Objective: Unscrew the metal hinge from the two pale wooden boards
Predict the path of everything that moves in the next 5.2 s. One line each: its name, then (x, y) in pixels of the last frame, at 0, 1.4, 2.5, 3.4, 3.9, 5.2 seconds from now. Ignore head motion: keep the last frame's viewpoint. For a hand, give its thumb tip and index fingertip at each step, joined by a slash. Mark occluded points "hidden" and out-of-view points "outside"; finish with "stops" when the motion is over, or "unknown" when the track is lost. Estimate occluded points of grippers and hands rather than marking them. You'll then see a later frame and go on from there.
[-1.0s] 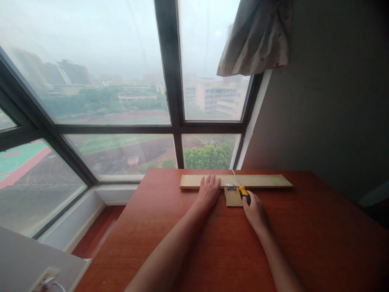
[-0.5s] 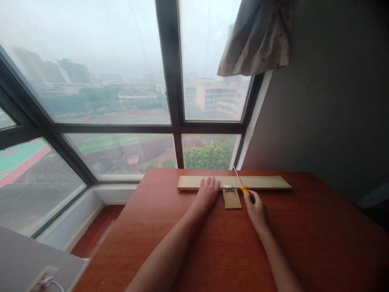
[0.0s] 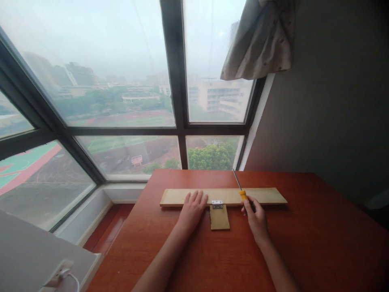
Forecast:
yellow and black screwdriver: (244, 195) (238, 226) (235, 214) (223, 209) (215, 202) (211, 200)
hinged pale wooden boards: (219, 200) (211, 211) stops
left hand: (201, 204)/(207, 196) (201, 224)/(202, 224) (207, 224)/(206, 221) (212, 223)/(208, 218) stops
right hand: (245, 200)/(244, 197) (241, 231)/(237, 227) (242, 215)/(244, 212) (228, 207)/(229, 207) (213, 198)/(220, 200) (209, 192)/(209, 189)

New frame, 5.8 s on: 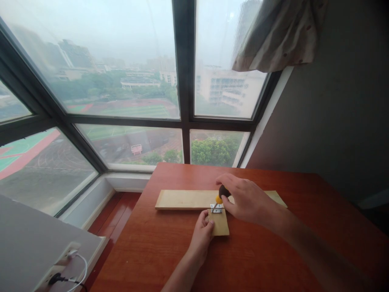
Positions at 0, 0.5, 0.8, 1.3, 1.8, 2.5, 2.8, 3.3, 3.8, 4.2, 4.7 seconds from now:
right hand: (224, 195)/(216, 186) (224, 194)/(218, 185) (227, 192)/(219, 182) (225, 195)/(217, 181) (222, 187)/(220, 180) (223, 193)/(216, 178) (226, 193)/(216, 177) (226, 192)/(218, 181) (223, 187)/(219, 176) (223, 191)/(216, 177) (219, 187)/(218, 178)

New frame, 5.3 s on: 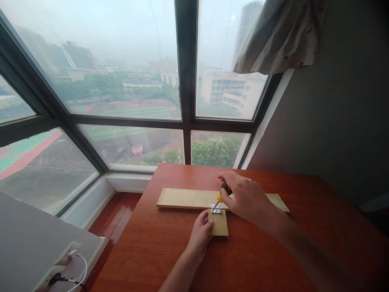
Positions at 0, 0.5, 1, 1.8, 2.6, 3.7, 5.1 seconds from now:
right hand: (225, 189)/(218, 178) (224, 191)/(217, 176) (222, 184)/(222, 182) (218, 186)/(218, 180) (219, 187)/(217, 177) (225, 193)/(217, 179) (230, 196)/(220, 180)

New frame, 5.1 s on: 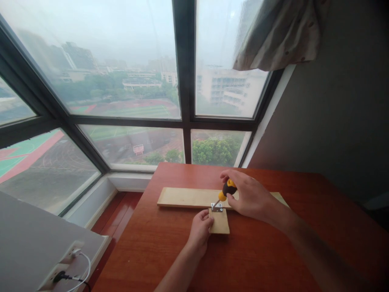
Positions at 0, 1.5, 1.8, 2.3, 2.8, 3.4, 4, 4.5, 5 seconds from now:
yellow and black screwdriver: (223, 195) (222, 194) (242, 194) (270, 235) (270, 235) (270, 235) hidden hidden (259, 210)
right hand: (230, 194)/(220, 179) (229, 188)/(217, 175) (239, 180)/(229, 171) (213, 207)/(218, 210) (214, 212)/(213, 210) (213, 206)/(214, 207) (221, 210)/(220, 210) (243, 226)/(242, 230) (255, 196)/(244, 184)

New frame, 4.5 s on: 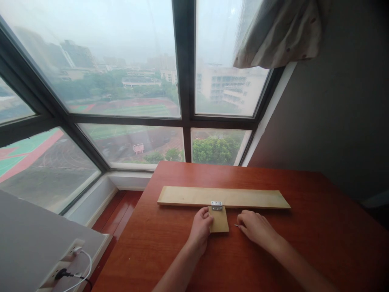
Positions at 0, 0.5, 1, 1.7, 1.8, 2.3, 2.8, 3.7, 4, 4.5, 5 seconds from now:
yellow and black screwdriver: hidden (259, 208) (238, 191) (234, 194) stops
right hand: (242, 224)/(242, 228) (255, 195)/(244, 183) (246, 178)/(243, 168) (238, 182)/(234, 171) (233, 186)/(229, 173) (236, 192)/(230, 176) (234, 193)/(229, 182) (235, 189)/(233, 182) (237, 193)/(232, 182) (234, 191)/(232, 179) (236, 191)/(232, 180)

